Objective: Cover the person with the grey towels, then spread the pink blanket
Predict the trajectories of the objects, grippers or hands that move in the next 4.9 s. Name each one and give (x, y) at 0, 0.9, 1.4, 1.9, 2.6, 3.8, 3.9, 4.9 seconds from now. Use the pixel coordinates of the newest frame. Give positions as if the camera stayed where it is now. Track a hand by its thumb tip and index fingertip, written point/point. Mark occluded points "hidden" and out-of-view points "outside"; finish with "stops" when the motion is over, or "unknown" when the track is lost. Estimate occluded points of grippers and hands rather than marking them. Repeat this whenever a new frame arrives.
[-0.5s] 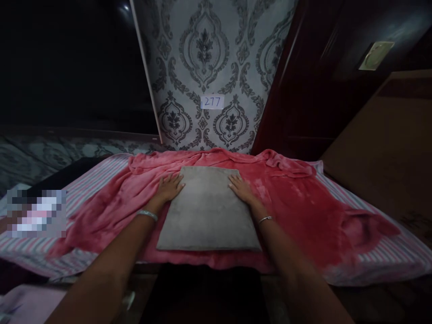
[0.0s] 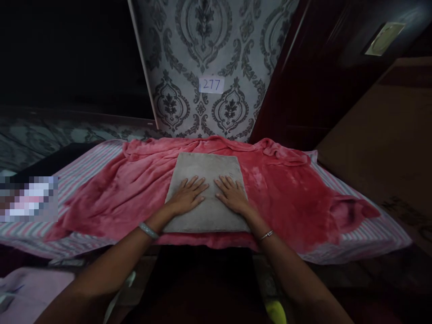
folded grey towel: (207, 188) (207, 188) (207, 189) (209, 189) (207, 190) (174, 214) (170, 216) (168, 210)
left hand: (203, 199)/(208, 187) (191, 234)/(196, 213) (202, 231)/(211, 211) (198, 226)/(209, 214) (202, 236)/(204, 237) unknown
right hand: (215, 195)/(213, 181) (246, 217)/(248, 200) (249, 217)/(243, 215) (236, 224)/(240, 223) (223, 216)/(224, 211) (232, 192)/(224, 188) (222, 185)/(219, 180) (210, 173)/(209, 170)

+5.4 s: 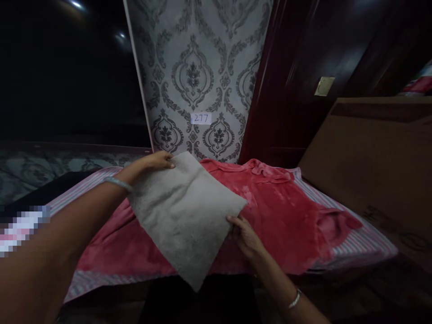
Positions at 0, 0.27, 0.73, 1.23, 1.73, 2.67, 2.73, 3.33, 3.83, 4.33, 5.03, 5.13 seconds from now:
folded grey towel: (186, 211) (189, 194) (192, 203) (193, 203) (194, 204) (193, 204) (193, 204) (193, 204) (193, 203) (193, 203) (189, 205) (189, 205)
right hand: (226, 217)/(226, 210) (217, 221)/(221, 213) (221, 227)/(222, 227) (233, 216)/(231, 215) (235, 217)/(231, 217) (233, 223)/(235, 209) (232, 224)/(234, 209) (220, 237)/(217, 236) (198, 240)/(194, 243) (195, 241)/(192, 244) (205, 223)/(205, 207) (205, 225)/(205, 209)

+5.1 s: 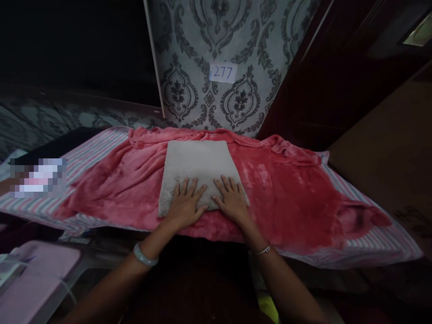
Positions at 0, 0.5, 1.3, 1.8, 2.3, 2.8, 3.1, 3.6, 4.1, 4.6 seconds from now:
left hand: (205, 207)/(205, 187) (198, 209)/(194, 188) (199, 193)/(201, 179) (183, 183)/(179, 171) (198, 171)/(196, 160) (184, 152)/(177, 145) (183, 151)/(176, 143) (188, 156)/(186, 148) (178, 152)/(172, 147) (178, 150)/(174, 145)
right hand: (212, 197)/(214, 181) (217, 196)/(219, 182) (208, 187)/(207, 174) (215, 184)/(219, 172) (205, 169)/(205, 161) (216, 158)/(219, 152) (215, 156)/(217, 151) (201, 154)/(200, 148) (207, 153)/(211, 147) (220, 183)/(222, 172)

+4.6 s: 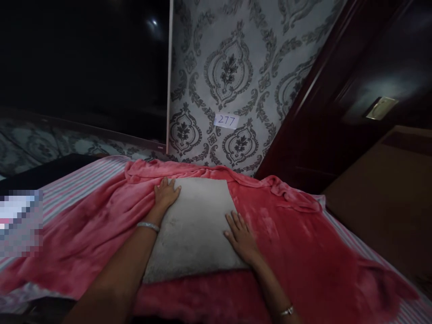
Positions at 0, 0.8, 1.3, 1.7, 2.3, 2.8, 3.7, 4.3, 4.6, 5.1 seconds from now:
folded grey towel: (198, 223) (198, 223) (204, 225) (205, 228) (218, 257) outside outside outside hidden hidden
left hand: (179, 186)/(175, 180) (195, 247)/(196, 228) (198, 280)/(206, 253) (200, 276)/(209, 253) (171, 263)/(178, 244) (218, 231)/(213, 226) (232, 238)/(226, 232) unknown
right hand: (223, 229)/(224, 214) (232, 233)/(233, 219) (254, 258)/(248, 250) (225, 259)/(227, 250) (256, 275)/(256, 259) outside outside/(336, 314) (420, 319)/(376, 272) unknown

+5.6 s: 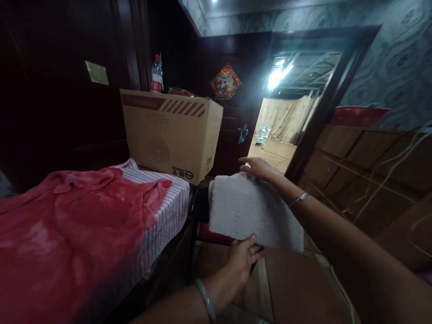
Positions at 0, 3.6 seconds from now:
right hand: (242, 166)/(238, 160) (84, 319)/(72, 321)

